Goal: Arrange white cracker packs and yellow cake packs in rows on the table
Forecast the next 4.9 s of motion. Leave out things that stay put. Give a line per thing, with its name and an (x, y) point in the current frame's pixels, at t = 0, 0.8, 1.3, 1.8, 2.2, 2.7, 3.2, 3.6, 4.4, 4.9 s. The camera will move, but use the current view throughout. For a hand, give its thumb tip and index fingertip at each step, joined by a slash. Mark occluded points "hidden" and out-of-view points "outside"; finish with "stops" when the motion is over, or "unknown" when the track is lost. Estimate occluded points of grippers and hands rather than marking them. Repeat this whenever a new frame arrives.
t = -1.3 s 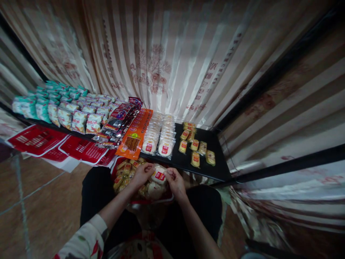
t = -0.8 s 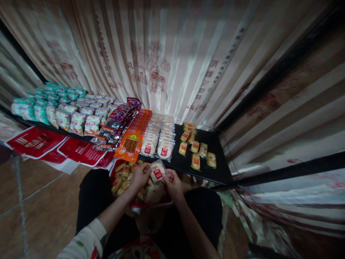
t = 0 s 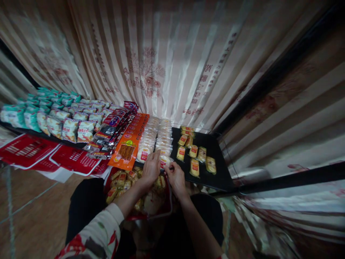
white cracker pack with red label: hidden hidden hidden (154, 205) (153, 202) (152, 196) (148, 193) (146, 182) (143, 159) (141, 159)
left hand: (158, 160)/(161, 151) (158, 170)/(162, 160) (149, 187)/(153, 184) (152, 214)/(154, 198) (152, 205)/(155, 198) (148, 193)/(147, 189) (142, 195)/(144, 190) (140, 181)/(142, 171) (139, 162)/(139, 152) (137, 161)/(141, 153)
right hand: (165, 165)/(167, 168) (166, 161)/(168, 163) (163, 184)/(161, 183) (159, 199)/(157, 197) (158, 195)/(157, 198) (156, 191)/(158, 194) (155, 193)/(160, 185) (150, 182)/(152, 184) (147, 161)/(150, 156) (152, 200)/(149, 203)

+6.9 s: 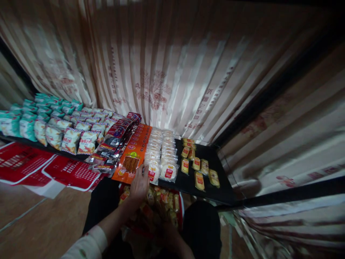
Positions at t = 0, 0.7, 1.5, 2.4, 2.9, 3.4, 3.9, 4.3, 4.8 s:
left hand: (146, 176)/(148, 166) (149, 177)/(152, 172) (147, 160)/(151, 159) (157, 127)/(158, 127) (156, 127)/(157, 127) stops
right hand: (155, 240)/(150, 216) (154, 212)/(150, 207) (162, 176)/(159, 180) (164, 128)/(163, 130) (163, 129)/(161, 129) stops

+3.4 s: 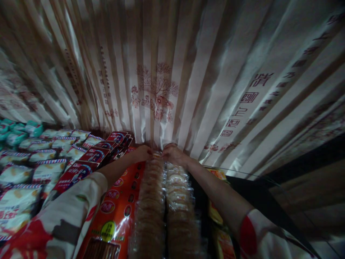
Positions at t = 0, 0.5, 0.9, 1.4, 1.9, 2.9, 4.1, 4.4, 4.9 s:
left hand: (151, 158)/(152, 159) (150, 154)/(151, 155) (151, 159)/(149, 162) (148, 158)/(150, 158) (149, 159)/(151, 159) (148, 163)/(149, 164) (148, 169)/(147, 169) stops
right hand: (163, 158)/(163, 160) (162, 154)/(161, 155) (160, 161)/(162, 160) (164, 158)/(162, 160) (160, 169)/(159, 170) (157, 173)/(159, 173) (158, 176)/(159, 176) (156, 182)/(158, 182) (159, 174)/(161, 174)

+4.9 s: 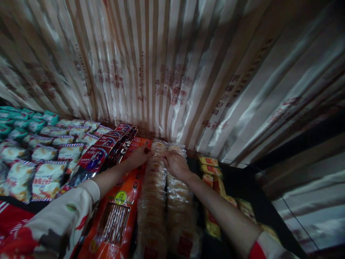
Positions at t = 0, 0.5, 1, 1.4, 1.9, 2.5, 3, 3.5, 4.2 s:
left hand: (152, 153)/(150, 154) (154, 159)/(153, 159) (153, 159)/(151, 158) (151, 165)/(150, 161) (149, 164)/(150, 162) (147, 170)/(146, 172) (146, 169)/(146, 170) (148, 174)/(147, 174) (147, 179)/(144, 179)
right hand: (163, 159)/(164, 159) (164, 158)/(164, 159) (162, 168)/(163, 170) (163, 166)/(164, 167) (161, 175)/(162, 179) (162, 170)/(162, 170) (161, 179)/(163, 182) (160, 180)/(162, 181) (160, 182)/(161, 185)

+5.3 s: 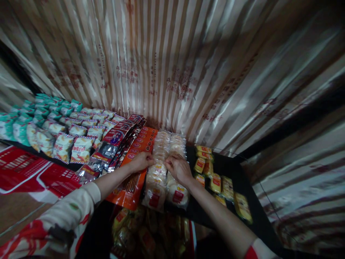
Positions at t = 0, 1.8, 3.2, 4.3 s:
left hand: (155, 162)/(152, 163) (151, 171)/(148, 170) (150, 165)/(150, 164) (175, 135)/(175, 136)
right hand: (166, 162)/(167, 165) (165, 171)/(166, 173) (157, 202)/(155, 207) (185, 137)/(184, 138)

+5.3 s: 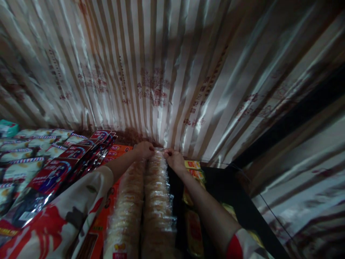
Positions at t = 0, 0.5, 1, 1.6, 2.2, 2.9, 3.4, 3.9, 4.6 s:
right hand: (165, 153)/(164, 154) (163, 159)/(165, 160) (164, 156)/(164, 158) (164, 164)/(164, 167) (165, 167)/(166, 170) (165, 166)/(167, 169) (164, 171)/(164, 175) (165, 183)/(166, 186) (166, 180)/(166, 182)

